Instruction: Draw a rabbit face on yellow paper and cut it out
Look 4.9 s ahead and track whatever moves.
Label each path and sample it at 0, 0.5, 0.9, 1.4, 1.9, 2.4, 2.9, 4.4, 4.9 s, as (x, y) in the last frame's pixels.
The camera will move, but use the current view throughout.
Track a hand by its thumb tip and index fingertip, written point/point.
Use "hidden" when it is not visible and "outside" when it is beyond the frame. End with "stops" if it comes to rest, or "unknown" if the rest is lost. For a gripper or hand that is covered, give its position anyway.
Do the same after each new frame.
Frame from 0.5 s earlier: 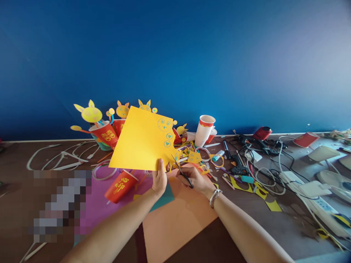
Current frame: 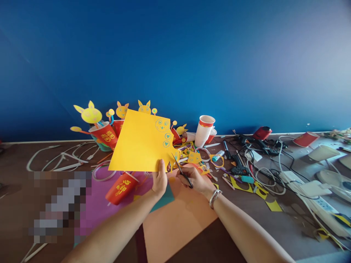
yellow paper sheet with drawings: (144, 143) (146, 142) (145, 144) (145, 146) (146, 148) (146, 152) (145, 157) (147, 161) (147, 161)
left hand: (164, 161)/(164, 160) (166, 159)/(167, 166) (167, 160)/(170, 167) (169, 161)/(172, 165) (171, 161)/(173, 163) (172, 162)/(174, 163) (175, 165)/(172, 159) stops

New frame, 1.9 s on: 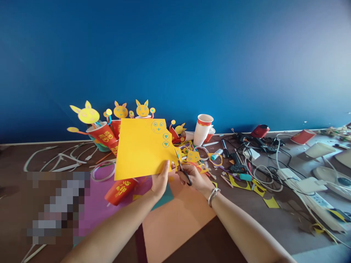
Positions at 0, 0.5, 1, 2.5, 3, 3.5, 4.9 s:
yellow paper sheet with drawings: (144, 148) (145, 152) (144, 157) (145, 161) (146, 160) (145, 159) (139, 168)
right hand: (177, 175)/(177, 176) (180, 176)/(178, 176) (176, 172)/(178, 176) (176, 172)/(178, 176) (176, 172)/(179, 176) (176, 171)/(178, 176) (178, 172)/(179, 168)

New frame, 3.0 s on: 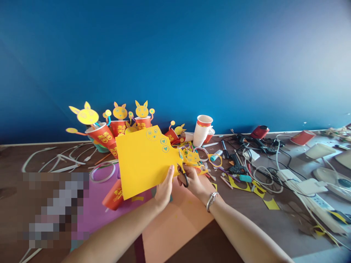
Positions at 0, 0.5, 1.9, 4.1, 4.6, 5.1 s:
yellow paper sheet with drawings: (145, 161) (144, 160) (138, 169) (131, 169) (131, 170) (135, 172)
black-handled scissors: (181, 171) (181, 171) (186, 168) hidden (190, 168) (190, 168)
small yellow paper cutout: hidden hidden hidden (172, 169) (173, 170) (181, 177)
left hand: (172, 166)/(171, 161) (171, 166)/(171, 163) (174, 166)/(173, 160) (168, 165)/(168, 170) (169, 169)/(167, 176) (179, 174)/(175, 182)
right hand: (175, 173)/(178, 177) (175, 172)/(178, 177) (177, 173)/(179, 169) unknown

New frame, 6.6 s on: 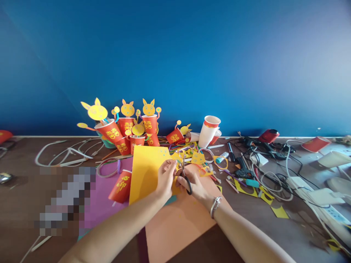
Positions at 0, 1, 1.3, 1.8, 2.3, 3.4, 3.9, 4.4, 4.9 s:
right hand: (177, 179)/(176, 179) (178, 178)/(177, 180) (178, 177)/(177, 179) (178, 176)/(177, 179) (178, 177)/(183, 182) stops

